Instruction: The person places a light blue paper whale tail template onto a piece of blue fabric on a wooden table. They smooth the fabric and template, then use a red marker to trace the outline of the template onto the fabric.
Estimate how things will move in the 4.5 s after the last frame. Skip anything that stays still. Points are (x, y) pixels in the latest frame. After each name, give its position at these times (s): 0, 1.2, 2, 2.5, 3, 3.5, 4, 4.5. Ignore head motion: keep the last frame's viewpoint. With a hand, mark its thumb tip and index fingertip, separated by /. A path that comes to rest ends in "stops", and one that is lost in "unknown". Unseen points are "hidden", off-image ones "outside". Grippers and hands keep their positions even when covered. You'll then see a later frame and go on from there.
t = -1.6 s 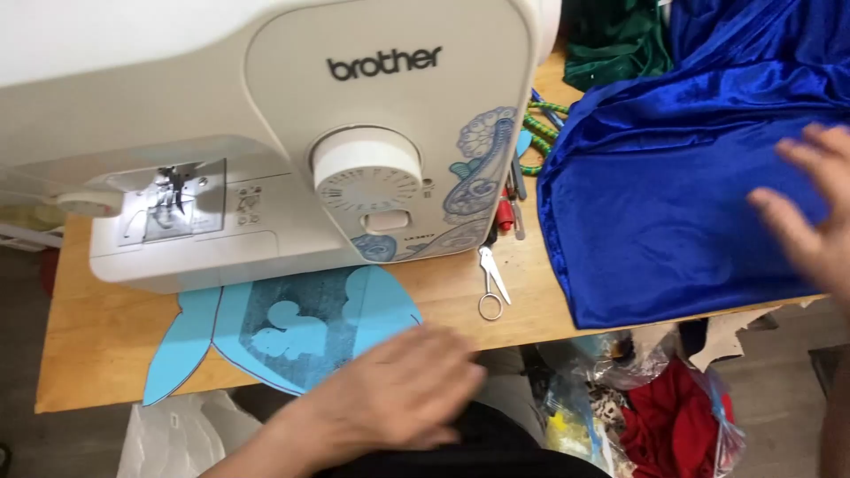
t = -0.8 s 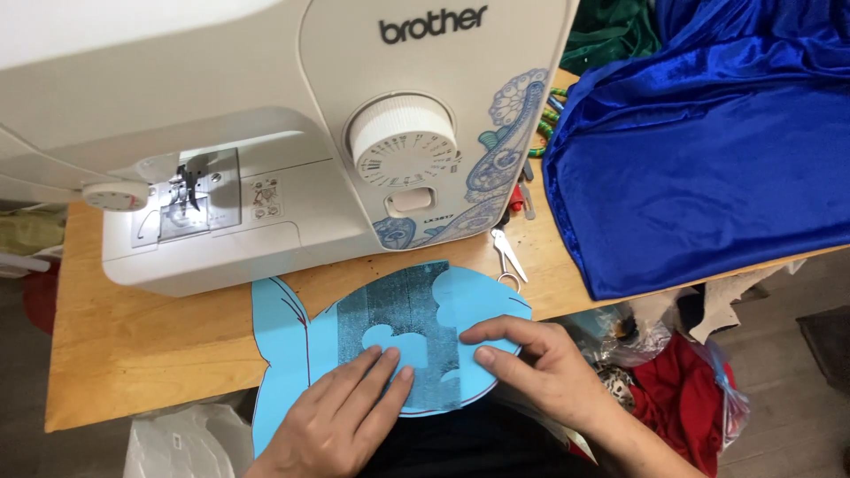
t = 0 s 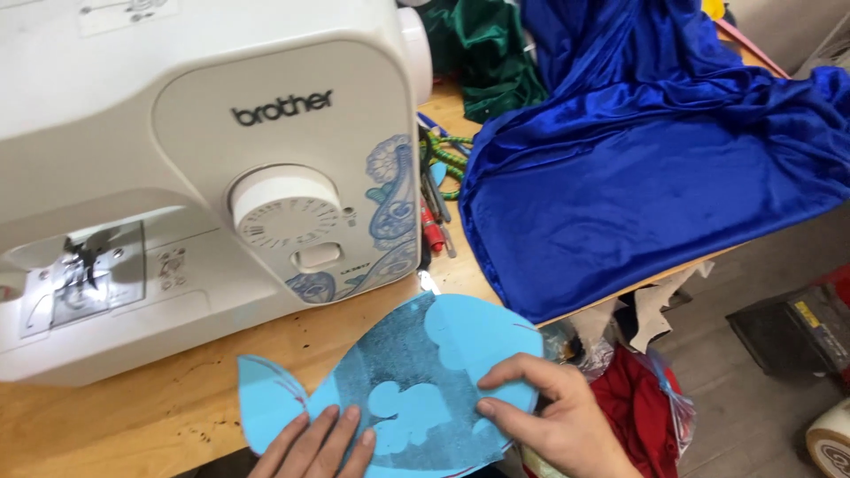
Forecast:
light blue whale-shaped paper template: (359, 388) (591, 205) (622, 208) (612, 224) (618, 221) (630, 199) (616, 207) (616, 207)
small blue paper piece with gray print: (409, 396) (583, 195) (589, 237) (586, 242) (586, 245) (601, 224) (589, 230) (589, 230)
royal blue velvet fabric: (637, 153) (637, 153) (637, 153) (637, 153) (633, 139) (619, 138) (613, 134) (621, 131)
left hand: (370, 465)/(373, 428) (530, 204)/(507, 183) (546, 242)/(545, 235) (528, 204)/(516, 176) (504, 214)/(514, 183) (587, 238)/(598, 186) (589, 252)/(600, 201) (587, 253)/(599, 201)
right hand: (481, 406)/(485, 391) (720, 294)/(728, 230) (698, 191)/(678, 154) (681, 195)/(658, 164) (683, 187)/(670, 162) (680, 128)/(655, 115) (660, 116)/(653, 100) (738, 145)/(727, 132)

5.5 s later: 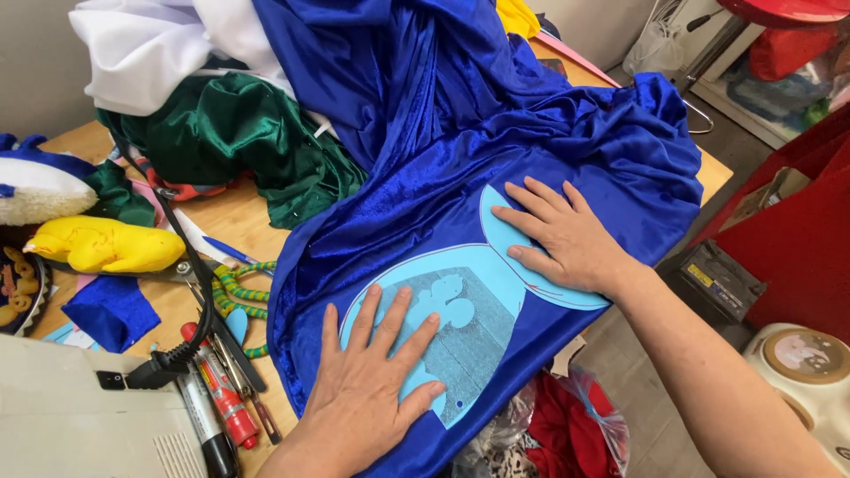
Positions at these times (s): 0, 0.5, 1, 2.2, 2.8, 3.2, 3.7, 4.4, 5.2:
light blue whale-shaped paper template: (471, 299) (471, 299) (471, 299) (471, 299) (471, 299) (471, 299) (472, 301) (469, 314) (457, 317)
small blue paper piece with gray print: (452, 332) (452, 332) (452, 332) (452, 332) (452, 332) (452, 332) (458, 341) (438, 343) (411, 336)
royal blue velvet fabric: (485, 166) (485, 166) (485, 166) (477, 170) (481, 170) (482, 163) (477, 178) stops
left hand: (441, 385)/(435, 317) (431, 450)/(405, 414) unknown
right hand: (510, 251)/(490, 210) (514, 252)/(496, 209) (510, 251)/(491, 207) (512, 256)/(494, 212) (511, 256)/(492, 213) (508, 255)/(495, 215) (508, 262)/(496, 214) (562, 246)/(556, 209) (556, 256)/(550, 211)

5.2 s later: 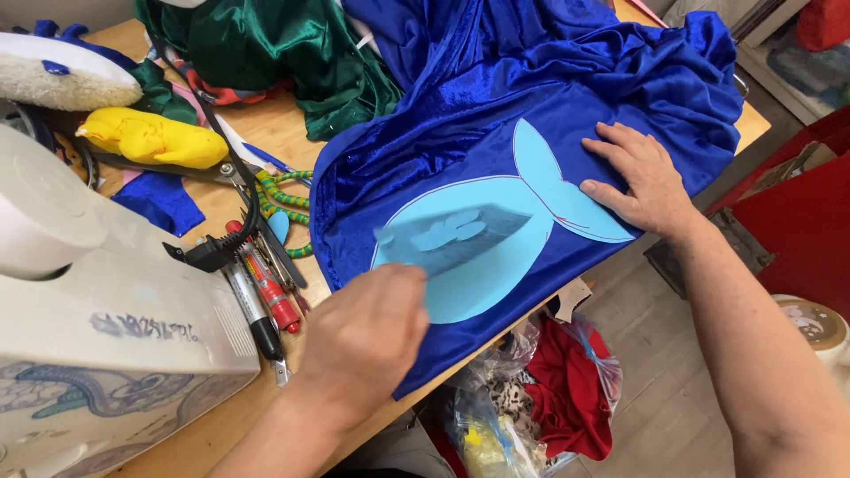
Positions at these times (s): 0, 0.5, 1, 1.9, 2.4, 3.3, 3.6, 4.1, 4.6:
small blue paper piece with gray print: (449, 236) (480, 447) (455, 427) (212, 118) stops
left hand: (412, 298)/(419, 287) (368, 458)/(379, 435) unknown
right hand: (586, 186)/(584, 143) (602, 332)/(535, 305) (489, 410)/(480, 382) (333, 170)/(330, 134) (575, 165)/(571, 161) (562, 181)/(562, 167) (561, 193)/(561, 175) (560, 194)/(559, 183) (593, 176)/(592, 165)

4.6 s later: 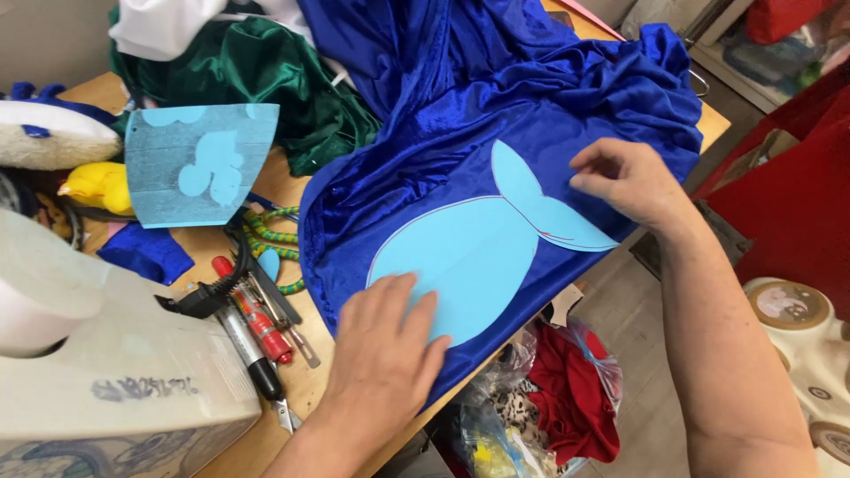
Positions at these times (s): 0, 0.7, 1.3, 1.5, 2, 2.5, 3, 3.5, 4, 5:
light blue whale-shaped paper template: (478, 256) (448, 255) (448, 255) (448, 255) (448, 255) (448, 255) (448, 255) (448, 255) (476, 256) (472, 260)
left hand: (445, 334)/(433, 296) (565, 278)/(578, 239) (564, 280)/(575, 238) (565, 281)/(576, 239) (566, 280)/(574, 237) (565, 280)/(574, 237) (565, 283)/(572, 237) (564, 284)/(570, 238) (506, 240)/(501, 232) (372, 249)/(359, 240)
right hand: (572, 186)/(570, 175) (612, 247)/(631, 198) (618, 246)/(631, 229) (621, 245)/(619, 235) (614, 250)/(619, 241) (620, 250)/(618, 240) (628, 246)/(629, 232) (618, 245)/(625, 236) (540, 190)/(542, 178) (535, 124)/(523, 116)

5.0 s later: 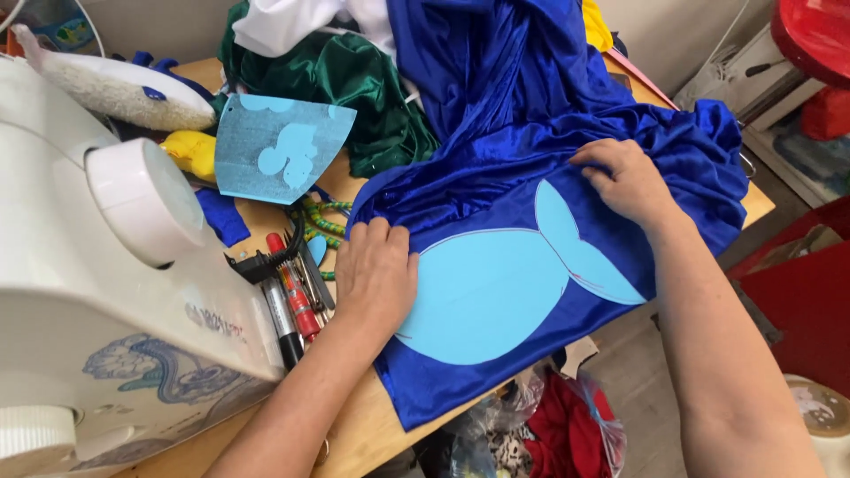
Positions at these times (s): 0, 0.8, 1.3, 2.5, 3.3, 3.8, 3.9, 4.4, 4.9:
light blue whale-shaped paper template: (511, 285) (511, 285) (511, 285) (511, 285) (511, 285) (530, 292) (530, 296) (493, 21) (270, 107)
royal blue velvet fabric: (538, 159) (540, 160) (538, 159) (528, 153) (532, 160) (525, 162) (525, 162) (525, 162) (492, 186)
left hand: (412, 258)/(401, 247) (406, 259)/(396, 255) (399, 257)/(408, 272) (427, 268)/(420, 270) (410, 306)/(386, 251) (455, 330)/(419, 275) (454, 328)/(419, 271) (429, 298)/(405, 257) (400, 268)/(395, 270)
right hand: (584, 172)/(573, 163) (570, 174)/(569, 168) (562, 178)/(544, 163) (590, 156)/(587, 153) (649, 176)/(649, 168) (563, 255)/(572, 197) (569, 249)/(572, 188) (602, 19)/outside (395, 77)/(392, 33)

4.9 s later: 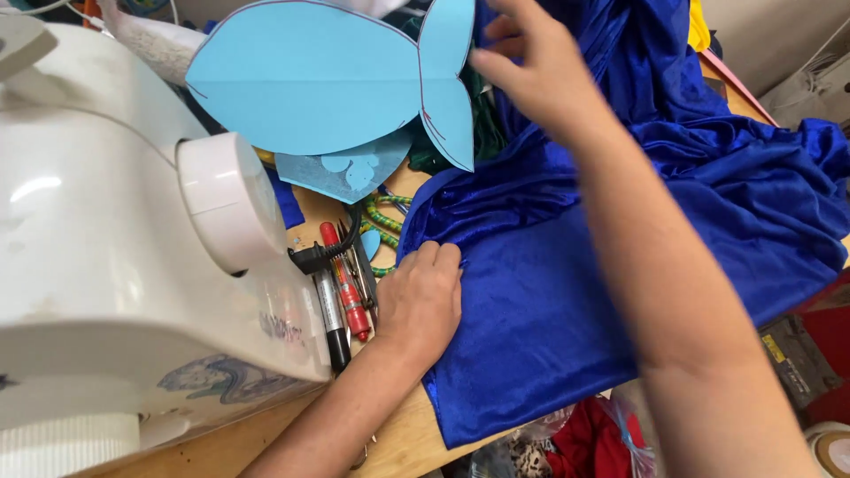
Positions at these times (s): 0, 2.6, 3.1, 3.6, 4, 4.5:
royal blue velvet fabric: (604, 212) (621, 271) (591, 218) (600, 207) (616, 217) (620, 210)
left hand: (455, 271)/(450, 273) (466, 386)/(473, 383) (419, 271)/(395, 242) (487, 346)/(492, 298) outside/(513, 414) (571, 348)/(564, 281)

